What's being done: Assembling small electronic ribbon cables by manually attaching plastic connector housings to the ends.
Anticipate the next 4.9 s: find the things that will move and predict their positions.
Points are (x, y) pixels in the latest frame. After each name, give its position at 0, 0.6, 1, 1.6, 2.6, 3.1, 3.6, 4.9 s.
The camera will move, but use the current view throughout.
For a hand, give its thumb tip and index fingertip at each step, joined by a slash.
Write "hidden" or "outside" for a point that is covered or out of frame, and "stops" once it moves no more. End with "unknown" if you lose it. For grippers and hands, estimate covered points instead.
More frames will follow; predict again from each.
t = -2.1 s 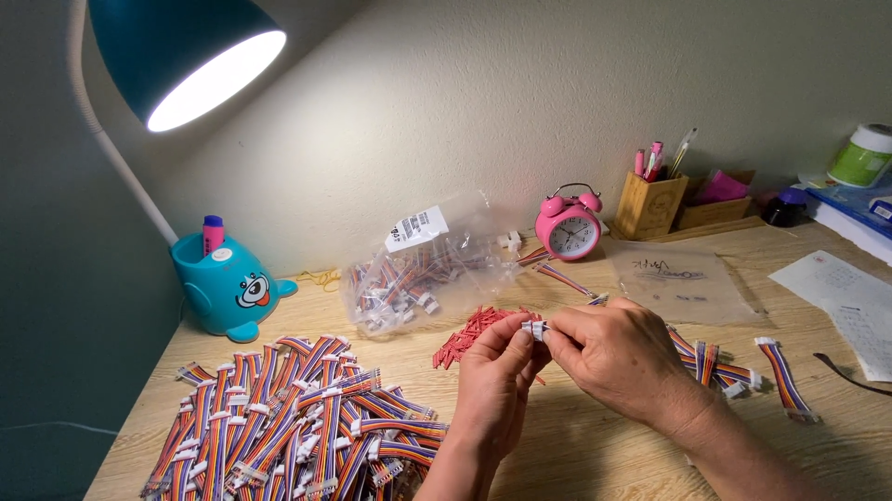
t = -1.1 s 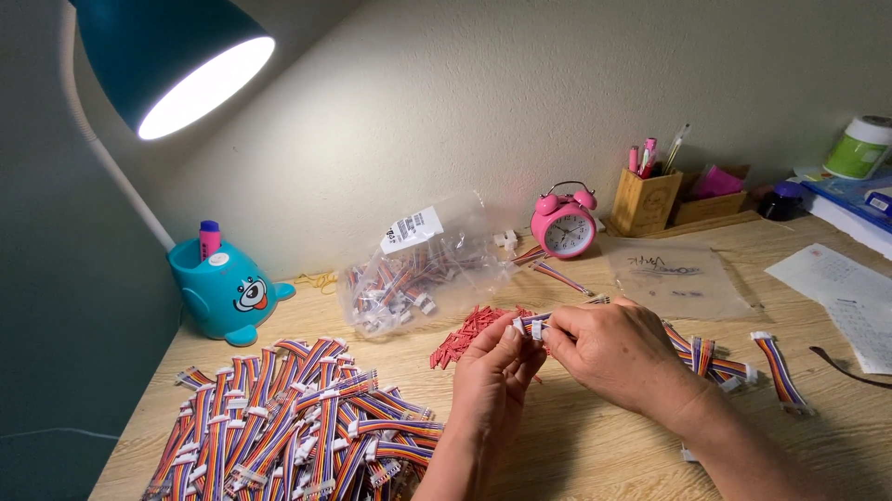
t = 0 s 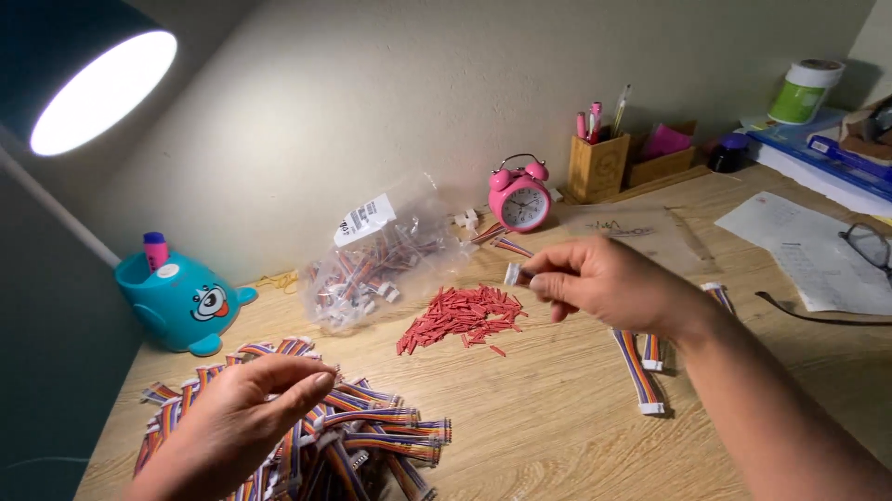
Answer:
striped ribbon cable with white connector: (530, 278) (430, 268) (453, 275) (465, 297) (486, 307) (483, 308) (483, 305) (485, 287)
striped ribbon cable with white connector: (652, 351) (652, 351) (652, 351) (652, 351) (652, 351) (652, 351) (652, 351) (645, 326)
left hand: (326, 377)/(339, 366) (389, 287)/(392, 279) (414, 295)/(420, 291) (448, 301)/(454, 297) (472, 305)/(484, 301) (473, 305)/(488, 299) (473, 304)/(480, 301) (448, 302)/(449, 293)
right hand: (530, 286)/(514, 292) (509, 303)/(510, 300) (491, 352)/(499, 354) (479, 313)/(474, 312) (480, 315)/(475, 300) (475, 315)/(461, 303) (475, 312)/(465, 298) (652, 365)/(647, 365)

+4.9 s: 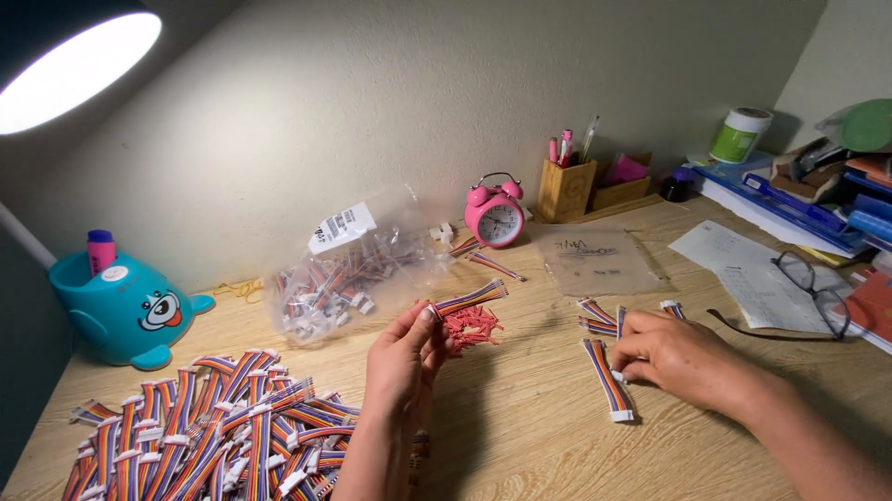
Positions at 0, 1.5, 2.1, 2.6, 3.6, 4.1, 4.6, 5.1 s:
striped ribbon cable with white connector: (467, 299) (470, 314) (460, 317) (466, 322) (475, 316) (480, 316) (481, 317) (271, 469)
striped ribbon cable with white connector: (620, 338) (494, 321) (472, 319) (481, 324) (488, 326) (497, 318) (499, 320) (504, 345)
left hand: (430, 313)/(431, 304) (446, 317)/(449, 311) (458, 316)/(463, 315) (464, 320)/(470, 317) (470, 319)/(475, 315) (477, 321)/(479, 314) (483, 321)/(482, 317) (239, 396)/(256, 380)
right hand: (622, 377)/(617, 376) (500, 319)/(503, 332) (482, 312)/(484, 323) (487, 318)/(486, 325) (497, 322)/(500, 340) (501, 314)/(519, 333) (502, 315)/(509, 332) (474, 328)/(469, 331)

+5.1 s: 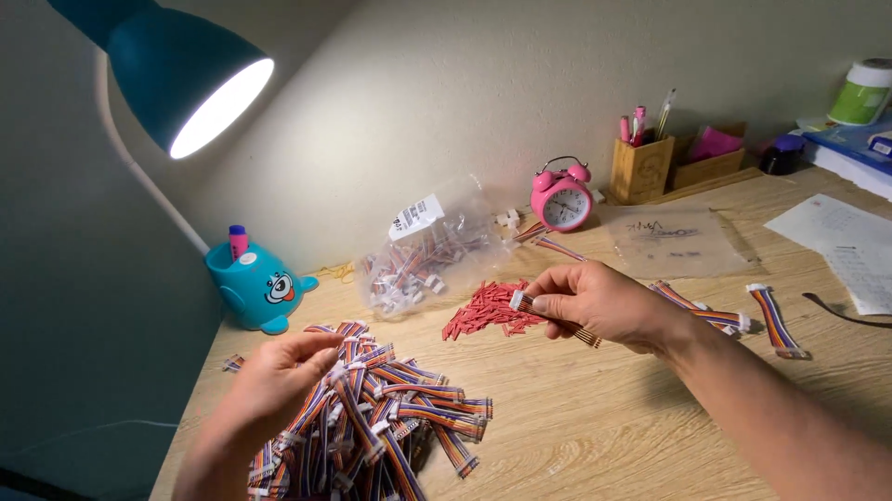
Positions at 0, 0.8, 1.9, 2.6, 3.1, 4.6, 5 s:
striped ribbon cable with white connector: (556, 319) (471, 245) (511, 272) (516, 283) (518, 286) (526, 287) (527, 289)
left hand: (335, 352)/(347, 342) (431, 263)/(436, 256) (471, 286)/(474, 279) (497, 283)/(496, 274) (499, 283)/(502, 278) (508, 284)/(513, 282) (511, 290)/(514, 284)
right hand: (529, 303)/(525, 307) (516, 330)/(509, 330) (539, 285)/(534, 286) (529, 280)/(518, 273) (526, 268)/(525, 278) (517, 290)/(516, 282) (522, 291)/(522, 283)

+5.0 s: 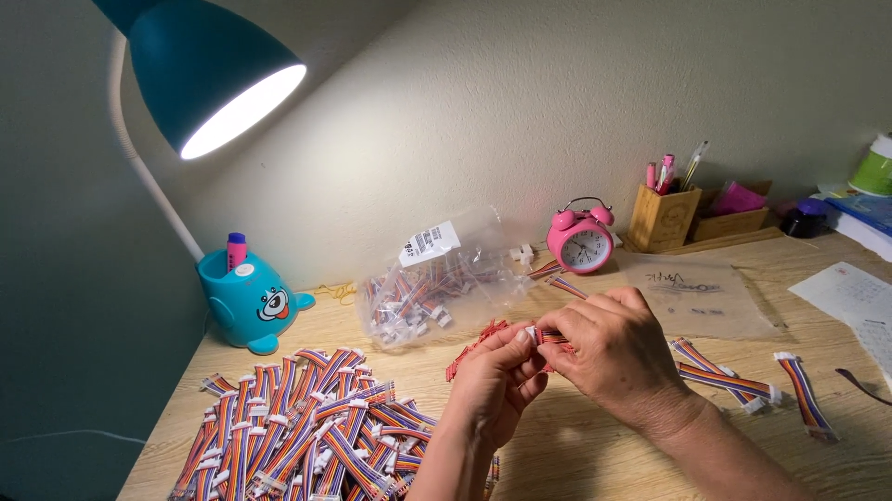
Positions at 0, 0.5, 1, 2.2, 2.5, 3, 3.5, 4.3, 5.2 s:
striped ribbon cable with white connector: (549, 337) (553, 339) (550, 333) (541, 332) (554, 311) (557, 301) (541, 317) (529, 333) (535, 333)
striped ribbon cable with white connector: hidden hidden (763, 499) (763, 499) (763, 499) (695, 414) (546, 348) (543, 346) (581, 339)
left hand: (530, 335)/(532, 329) (532, 335)/(532, 330) (525, 332)/(527, 325) (520, 330)/(518, 331) (513, 318)/(507, 315) (504, 315)/(501, 311) (525, 325)/(526, 318) (528, 334)/(531, 326) (534, 338)/(539, 329)
right hand: (545, 340)/(546, 331) (537, 348)/(539, 336) (531, 343)/(538, 330) (573, 345)/(568, 299) (721, 439)/(749, 440) (715, 401)/(722, 404) (566, 337)/(571, 343) (552, 338)/(560, 347) (565, 338)/(572, 347)

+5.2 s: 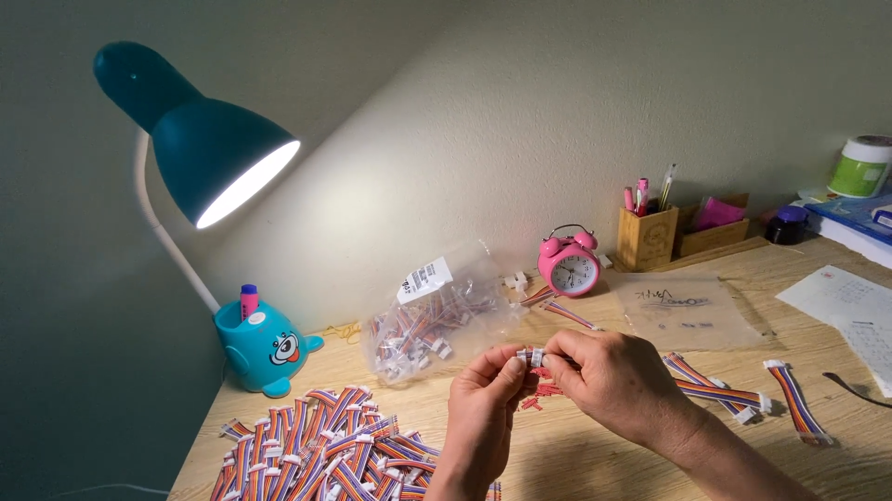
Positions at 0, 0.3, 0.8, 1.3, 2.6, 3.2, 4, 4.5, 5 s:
striped ribbon cable with white connector: (527, 356) (530, 356) (527, 353) hidden hidden (398, 445) stops
striped ribbon cable with white connector: (542, 359) (543, 360) (543, 366) (518, 395) (473, 321) (489, 347) (499, 358) (502, 360) (513, 360)
left hand: (521, 361)/(526, 352) (530, 362)/(530, 352) (523, 357)/(525, 347) (355, 407)/(353, 397) (451, 337)/(454, 330) (475, 352)/(478, 344) (510, 356)/(515, 344) (514, 357)/(518, 360) (511, 357)/(513, 355)
right hand: (549, 359)/(557, 367) (549, 360)/(554, 366) (544, 365)/(552, 375) (519, 383)/(503, 388) (522, 407)/(522, 400) (549, 329)/(546, 337) (523, 358)/(509, 340) (525, 364)/(516, 351) (530, 360)/(529, 351)

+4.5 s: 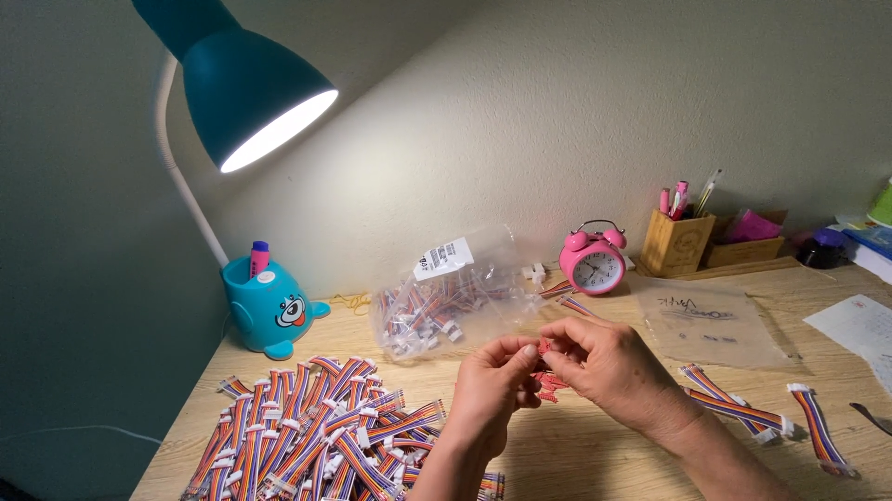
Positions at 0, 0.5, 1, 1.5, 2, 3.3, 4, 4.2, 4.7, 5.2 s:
striped ribbon cable with white connector: (541, 348) (551, 350) (552, 352) (555, 349) (556, 352) (548, 348) (560, 345) (562, 338) (562, 331) (559, 330)
striped ribbon cable with white connector: (737, 412) (737, 412) (737, 412) (737, 412) (737, 412) (737, 412) (737, 412) (719, 403) (697, 378) (671, 399)
left hand: (536, 348)/(539, 351) (532, 347)/(533, 346) (539, 350)/(541, 348) (537, 348)/(545, 346) (540, 351)/(540, 350) (531, 344)/(537, 341) (515, 344)/(512, 339) (517, 342)/(510, 336) (516, 338)/(511, 330) (513, 337)/(508, 328)
right hand: (547, 357)/(539, 342) (555, 352)/(555, 344) (544, 359)/(541, 351) (542, 361)/(545, 349) (547, 362)/(552, 357) (544, 357)/(532, 343) (660, 339)/(650, 314) (708, 396)/(701, 391) (696, 381)/(714, 404) (679, 393)/(692, 352)

